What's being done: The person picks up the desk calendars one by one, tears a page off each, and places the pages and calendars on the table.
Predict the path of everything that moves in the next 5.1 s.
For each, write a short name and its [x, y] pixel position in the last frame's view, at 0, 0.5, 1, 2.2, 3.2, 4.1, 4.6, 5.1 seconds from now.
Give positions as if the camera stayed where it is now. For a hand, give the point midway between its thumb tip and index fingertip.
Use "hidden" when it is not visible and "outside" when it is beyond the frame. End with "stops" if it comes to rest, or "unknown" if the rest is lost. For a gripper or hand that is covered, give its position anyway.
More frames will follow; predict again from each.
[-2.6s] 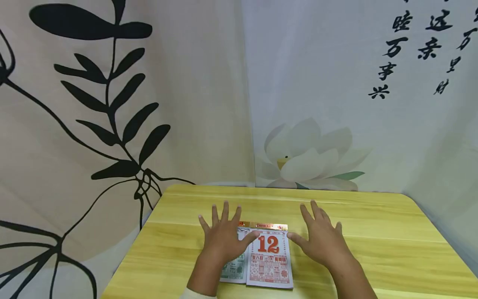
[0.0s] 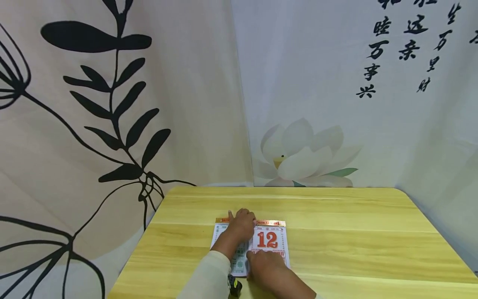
tear-off calendar with gold binding (12/13): [269, 247] [269, 247] [271, 246] [270, 230] [274, 225] [279, 229] stops
left hand: [251, 223] [255, 218] [259, 214] [246, 206] [244, 203] stops
right hand: [248, 270] [248, 272] [251, 270] [258, 254] [270, 250] stops

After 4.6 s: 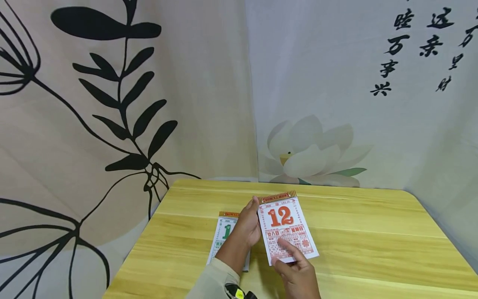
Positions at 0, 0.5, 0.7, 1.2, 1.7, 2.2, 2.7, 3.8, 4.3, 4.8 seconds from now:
right hand: [270, 248] [271, 247] [274, 248] [280, 251] [279, 251] [278, 250] [274, 246] [266, 245] stops

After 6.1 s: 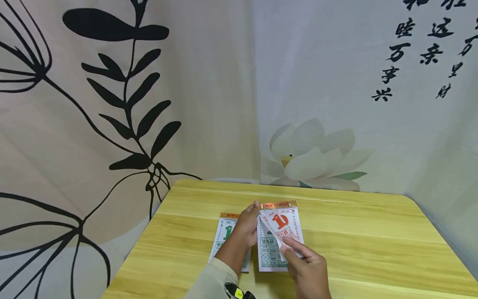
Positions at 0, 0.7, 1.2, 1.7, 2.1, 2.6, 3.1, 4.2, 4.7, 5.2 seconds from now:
tear-off calendar with gold binding (12/13): [275, 238] [275, 237] [276, 237] [275, 238] [278, 242] [283, 247] [290, 250] [291, 248] [294, 246] [296, 247]
red number 12 calendar page: [285, 230] [291, 229] [306, 229] [326, 233] [338, 242] [347, 250] [347, 251] [345, 254] stops
right hand: [278, 242] [291, 240] [297, 240] [306, 236] [315, 236] [321, 239] [323, 247] [322, 262] [323, 265] [325, 265]

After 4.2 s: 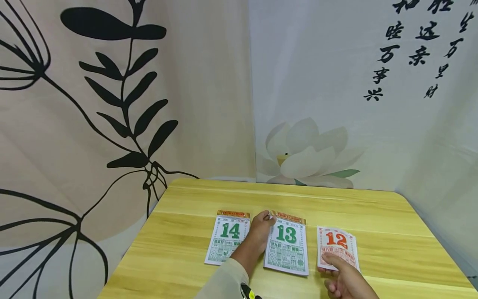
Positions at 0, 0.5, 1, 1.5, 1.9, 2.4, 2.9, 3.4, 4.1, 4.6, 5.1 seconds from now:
left hand: [268, 213] [269, 213] [270, 213] [271, 213] [266, 209] [252, 204] [236, 205] [222, 204] [217, 207] [221, 209] [221, 212]
right hand: [316, 256] [317, 259] [319, 259] [322, 259] [314, 254] [295, 249] [270, 243] [253, 238] [237, 242] stops

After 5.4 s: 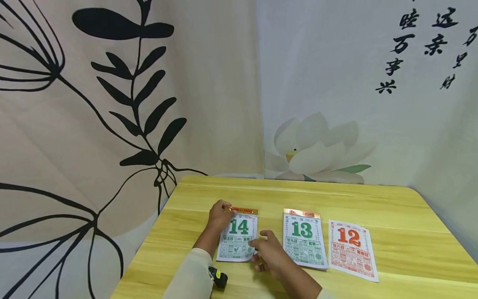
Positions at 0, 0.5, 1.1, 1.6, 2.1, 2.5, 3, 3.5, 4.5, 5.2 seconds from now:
tear-off calendar with gold binding (14/15): [238, 234] [238, 231] [236, 227] [241, 220] [246, 213] [250, 212] [255, 212] [258, 213] stops
left hand: [229, 207] [228, 204] [226, 197] [226, 190] [225, 186] [228, 187] [232, 188] [235, 189] stops

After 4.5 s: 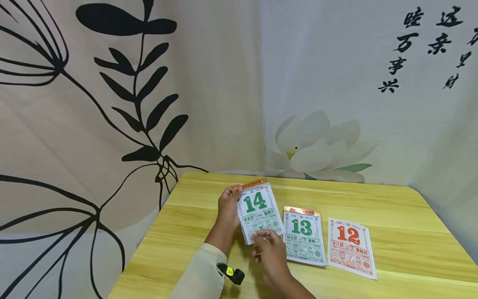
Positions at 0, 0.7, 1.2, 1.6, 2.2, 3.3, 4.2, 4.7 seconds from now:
tear-off calendar with gold binding (14/15): [258, 211] [259, 211] [260, 211] [259, 213] [258, 215] [245, 215] [247, 212] [243, 213]
green number 14 calendar page: hidden hidden hidden [261, 213] [261, 215] [262, 210] [280, 208] [283, 210]
left hand: [237, 185] [239, 186] [239, 185] [238, 187] [239, 188] [234, 186] [229, 186] [225, 186]
right hand: [249, 234] [244, 227] [242, 229] [241, 229] [242, 228] [248, 222] [264, 220] [266, 218]

